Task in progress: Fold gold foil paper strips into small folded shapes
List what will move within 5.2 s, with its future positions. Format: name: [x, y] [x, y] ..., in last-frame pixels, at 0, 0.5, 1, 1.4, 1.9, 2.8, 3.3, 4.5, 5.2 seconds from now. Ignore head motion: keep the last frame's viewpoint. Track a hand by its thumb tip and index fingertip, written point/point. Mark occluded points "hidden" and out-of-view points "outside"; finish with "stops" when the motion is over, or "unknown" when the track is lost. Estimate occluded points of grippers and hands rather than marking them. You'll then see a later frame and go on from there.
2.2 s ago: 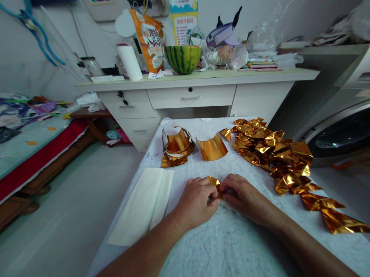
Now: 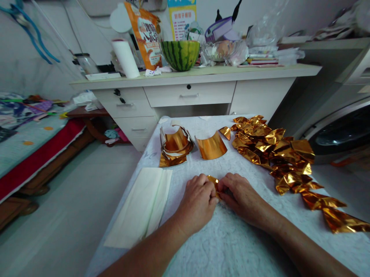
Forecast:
left hand: [214, 199]/[214, 199] [213, 199]/[214, 199] [212, 199]/[214, 199] [212, 198]/[214, 199] [210, 199]/[212, 194] [196, 185]/[201, 189] [196, 186]/[204, 185] [210, 194]/[208, 197] [209, 191]/[214, 195]
right hand: [221, 192]/[220, 194] [220, 194]/[221, 195] [222, 194]/[220, 194] [229, 193]/[221, 195] [221, 196]/[219, 197] [220, 199]/[218, 203] [218, 200]/[219, 205] [226, 194]/[223, 198] [221, 193]/[221, 198]

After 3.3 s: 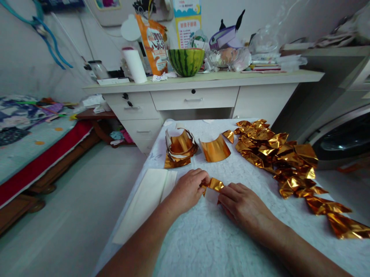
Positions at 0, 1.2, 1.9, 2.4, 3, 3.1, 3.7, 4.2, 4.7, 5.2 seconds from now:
left hand: [200, 187]/[209, 186] [214, 195]/[212, 199] [213, 193]/[218, 197] [208, 191]/[210, 194] [208, 191]/[207, 194] [208, 191]/[207, 193] [208, 188]/[209, 189] [206, 188]/[210, 189] [214, 190]/[209, 189] [211, 189]/[209, 189]
right hand: [222, 202]/[223, 207] [229, 196]/[227, 200] [225, 195]/[225, 200] [227, 192]/[227, 198] [225, 190]/[227, 196] [225, 189]/[227, 195] [225, 187]/[226, 193] [227, 186]/[225, 191] stops

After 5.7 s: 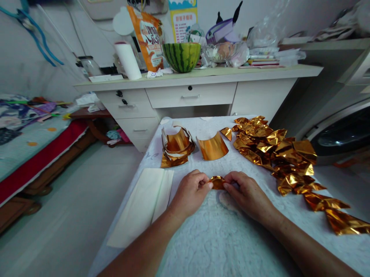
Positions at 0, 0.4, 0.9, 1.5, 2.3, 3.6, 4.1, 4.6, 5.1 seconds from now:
small folded gold foil paper: [217, 182] [217, 186] [218, 187] [220, 189] [213, 193] [211, 193] [214, 190] [216, 190] [217, 190]
left hand: [210, 185]/[209, 190] [210, 188]/[213, 188] [209, 186]/[208, 194] [209, 189]/[215, 188] [207, 191]/[210, 186] [205, 193]/[206, 193] [210, 198]/[206, 193] stops
right hand: [226, 184]/[226, 188] [225, 186]/[226, 189] [226, 185]/[225, 185] [227, 187]/[229, 188] [227, 195]/[219, 199] [215, 196]/[217, 197] [216, 195]/[215, 189] [221, 190]/[216, 165] [229, 186]/[224, 161]

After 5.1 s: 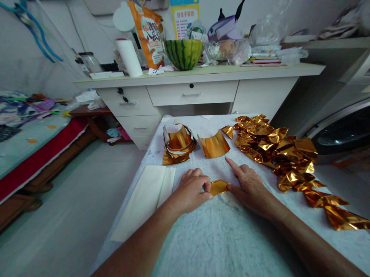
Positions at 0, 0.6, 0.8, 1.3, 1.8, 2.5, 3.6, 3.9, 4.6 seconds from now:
left hand: [210, 196]/[208, 192] [208, 193]/[208, 192] [208, 193]/[209, 190] [208, 193]/[212, 190] [205, 192]/[212, 190] [204, 193]/[211, 190] [203, 193]/[212, 189] [212, 202]/[212, 190] [210, 188]/[212, 186]
right hand: [230, 183]/[226, 159] [236, 183]/[226, 160] [238, 182]/[226, 160] [241, 184]/[228, 170] [221, 189]/[218, 191] [220, 188]/[216, 174] [241, 184]/[233, 174] [234, 189]/[231, 183] [231, 184]/[233, 186]

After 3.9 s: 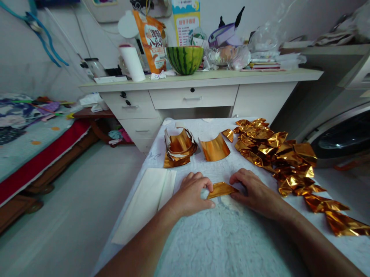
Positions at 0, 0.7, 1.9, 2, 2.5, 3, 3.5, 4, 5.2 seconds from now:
left hand: [212, 205]/[212, 193] [210, 192]/[213, 190] [211, 185]/[214, 175] [212, 186]/[214, 177] [214, 188]/[215, 178] [214, 190]/[215, 180] [218, 193]/[215, 184] [219, 195]/[214, 185] [217, 194]/[212, 186]
right hand: [234, 193]/[232, 187] [231, 187]/[233, 189] [234, 181]/[232, 178] [234, 181]/[233, 179] [235, 183]/[238, 182] [236, 184]/[238, 183] [238, 186]/[237, 183] [238, 187]/[235, 182] [240, 193]/[236, 188]

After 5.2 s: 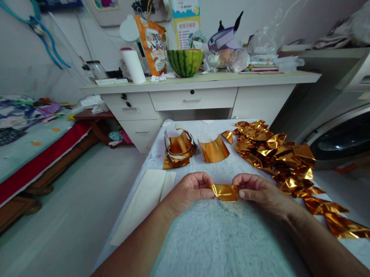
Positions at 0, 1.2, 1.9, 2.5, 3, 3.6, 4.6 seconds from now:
small folded gold foil paper: [225, 192] [225, 191] [225, 193] [225, 184] [224, 186] [221, 186] [220, 186]
left hand: [216, 196]/[211, 187] [216, 192]/[212, 187] [217, 194]/[213, 189] [210, 189]/[217, 191] [214, 191]/[216, 184] [210, 187]/[214, 189] [210, 186]/[214, 188]
right hand: [239, 194]/[236, 190] [240, 196]/[237, 192] [237, 193]/[238, 193] [235, 178]/[233, 178] [232, 181]/[235, 186] [230, 184]/[231, 188] [229, 185]/[229, 189]

